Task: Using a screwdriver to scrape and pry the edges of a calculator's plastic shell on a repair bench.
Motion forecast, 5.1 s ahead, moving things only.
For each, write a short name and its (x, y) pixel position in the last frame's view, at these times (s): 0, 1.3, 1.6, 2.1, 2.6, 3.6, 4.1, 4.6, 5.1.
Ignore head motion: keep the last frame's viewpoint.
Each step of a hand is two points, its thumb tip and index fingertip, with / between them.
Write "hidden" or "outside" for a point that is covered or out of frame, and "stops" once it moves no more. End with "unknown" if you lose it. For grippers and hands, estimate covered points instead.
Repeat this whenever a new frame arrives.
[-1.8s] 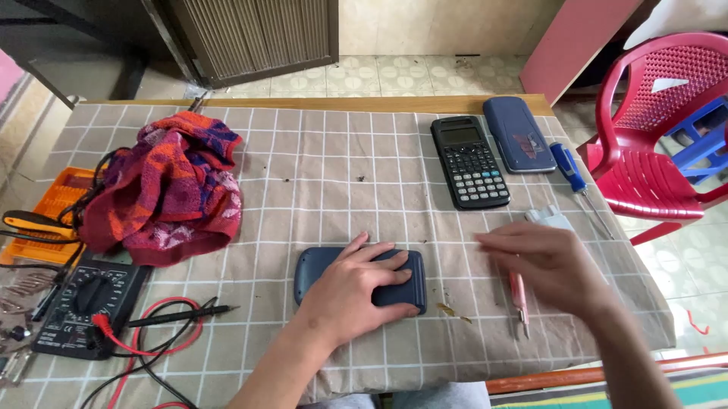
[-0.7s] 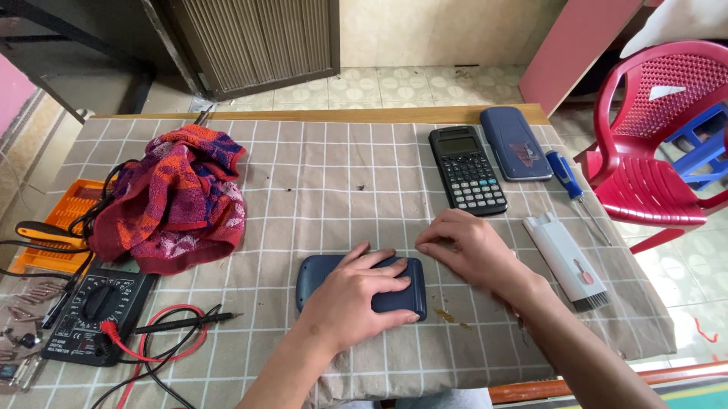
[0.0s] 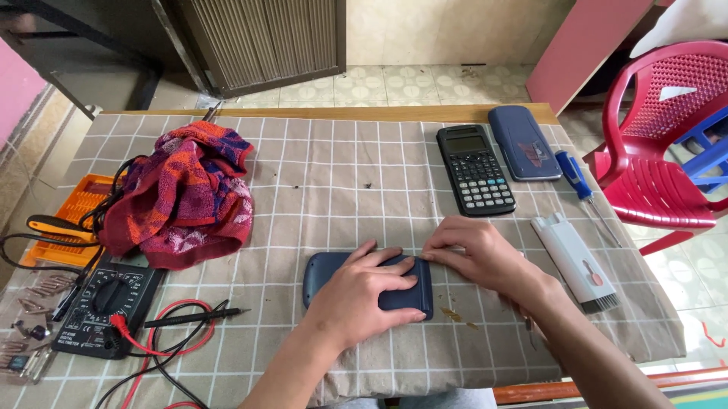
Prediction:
blue-handled screwdriver: (581, 190) (581, 190) (581, 190) (581, 190) (581, 190) (581, 190) (581, 190) (685, 135) (653, 205)
white cleaning brush tool: (574, 262) (574, 262) (574, 262) (574, 262) (574, 262) (574, 262) (574, 262) (574, 262) (564, 218)
right hand: (426, 256)/(423, 253) (426, 259)/(423, 256) (430, 256)/(421, 253) (453, 275)/(427, 259) (453, 274)/(420, 260) (452, 274)/(419, 258) (563, 161)/(587, 160) (621, 173)/(628, 152) (545, 226)/(574, 212)

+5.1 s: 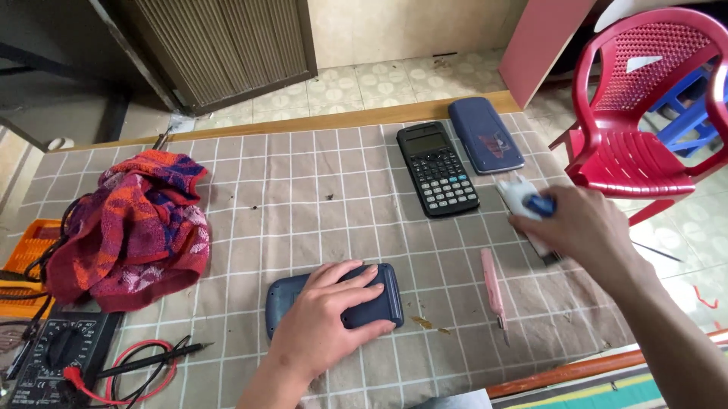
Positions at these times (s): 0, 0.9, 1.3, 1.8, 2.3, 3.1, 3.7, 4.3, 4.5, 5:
blue-handled screwdriver: (557, 214) (562, 272) (573, 230) (408, 196) (411, 215) (401, 217) (387, 232) (401, 254) (407, 252) (398, 262)
pink pen-shaped pry tool: (493, 287) (531, 283) (520, 280) stops
left hand: (390, 327)/(382, 288) (390, 328)/(385, 289) (391, 328)/(382, 289) (391, 327)/(380, 294) (392, 324)/(380, 288) (391, 323)/(381, 288) (391, 324)/(382, 290) (391, 325)/(382, 285) (391, 321)/(382, 283) (377, 278)/(389, 251)
right hand: (508, 220)/(537, 201) (506, 256)/(540, 286) (534, 227)/(537, 223) (424, 147)/(430, 146) (446, 149)/(439, 148) (431, 153)/(429, 153) (417, 187)/(413, 185) (421, 231)/(436, 216) (403, 230)/(441, 198) (385, 228)/(442, 225)

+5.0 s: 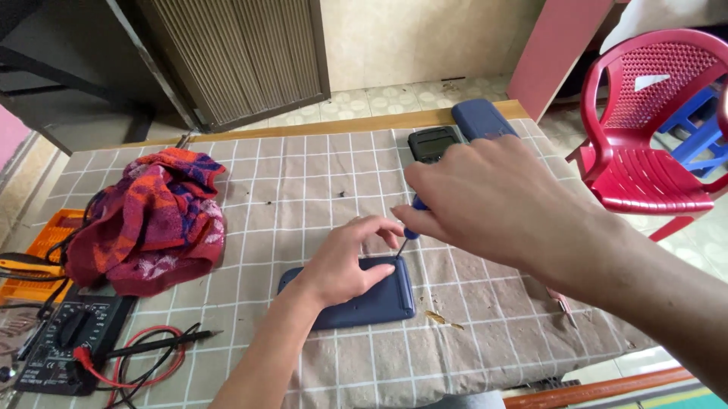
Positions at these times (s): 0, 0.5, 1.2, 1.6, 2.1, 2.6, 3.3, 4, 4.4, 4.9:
blue-handled screwdriver: (415, 216) (406, 214) (403, 209) (387, 215) (413, 211) (412, 222) (402, 206) (406, 212) (409, 227) (404, 224)
left hand: (390, 267)/(402, 239) (403, 248)/(404, 242) (411, 256)/(406, 245) (403, 249)/(406, 241) (406, 245)/(408, 253) (407, 247)/(411, 249) (404, 245)/(405, 248) (406, 246)/(408, 252) (410, 254)/(403, 252) (402, 255)/(403, 237)
right hand: (399, 206)/(456, 204) (393, 238)/(393, 189) (392, 213)/(430, 175) (394, 209)/(393, 196) (407, 203)/(439, 186) (385, 206)/(415, 191) (434, 207)/(392, 192) (392, 217)/(427, 188) (393, 213)/(427, 194) (389, 248)/(397, 214)

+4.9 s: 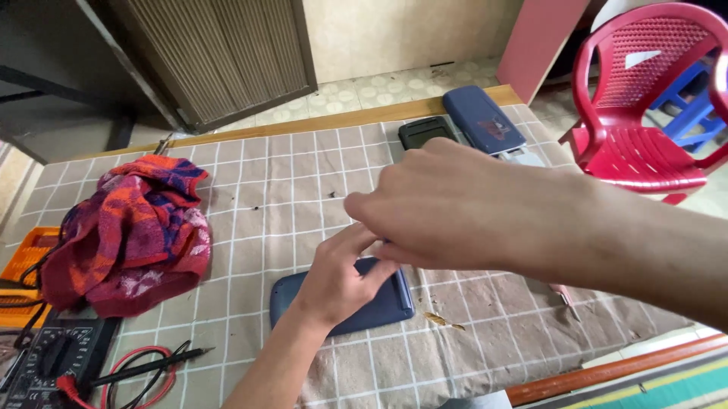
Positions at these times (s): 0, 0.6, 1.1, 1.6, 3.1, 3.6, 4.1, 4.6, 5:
blue-handled screwdriver: (396, 228) (389, 225) (401, 215) (403, 221) (408, 221) (416, 206) (419, 200) (418, 213) (398, 220)
left hand: (396, 258)/(396, 239) (400, 248)/(402, 248) (397, 244)/(407, 246) (404, 248)/(404, 253) (402, 247)/(404, 240) (402, 247)/(405, 243) (400, 245)/(408, 249) (407, 258)/(405, 238) (393, 244)/(397, 242)
right hand: (382, 254)/(388, 218) (383, 224)/(415, 193) (401, 218)/(415, 202) (476, 210)/(410, 227) (402, 214)/(433, 189) (412, 215)/(440, 185) (419, 206)/(463, 170) (413, 227)/(436, 193) (400, 220)/(411, 206)

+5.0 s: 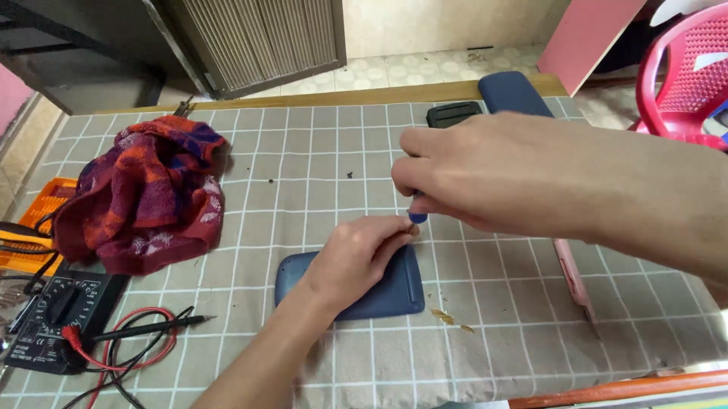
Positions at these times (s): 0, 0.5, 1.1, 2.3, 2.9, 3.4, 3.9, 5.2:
blue-handled screwdriver: (417, 211) (420, 207) (377, 160) (489, 216) (488, 323) (477, 331) (481, 332) (510, 345)
left hand: (408, 235)/(413, 233) (416, 240)/(420, 237) (418, 252)/(403, 260) (382, 283)/(383, 287) (395, 312)/(411, 270) stops
right hand: (420, 211)/(433, 197) (405, 201)/(437, 187) (361, 171)/(356, 166) (457, 199)/(449, 199) (415, 322)/(408, 310) (412, 330)/(408, 317) (414, 328)/(407, 315) (446, 340)/(419, 315)

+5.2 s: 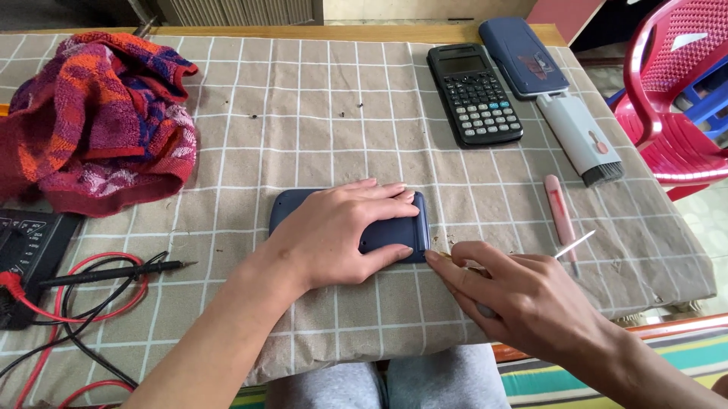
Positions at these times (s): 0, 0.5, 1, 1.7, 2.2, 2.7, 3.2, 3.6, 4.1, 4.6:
blue-handled screwdriver: (529, 282) (511, 220) (491, 152) (489, 157) (523, 204) (493, 196) (487, 183) (487, 190) (475, 191) (462, 193)
left hand: (406, 254)/(419, 211) (405, 249)/(418, 207) (407, 245)/(412, 220) (408, 244)/(414, 219) (408, 242)/(420, 216) (430, 245)/(451, 229) (457, 248)/(452, 244) (454, 248)/(457, 242) (456, 251)/(452, 236) (453, 248)/(450, 238)

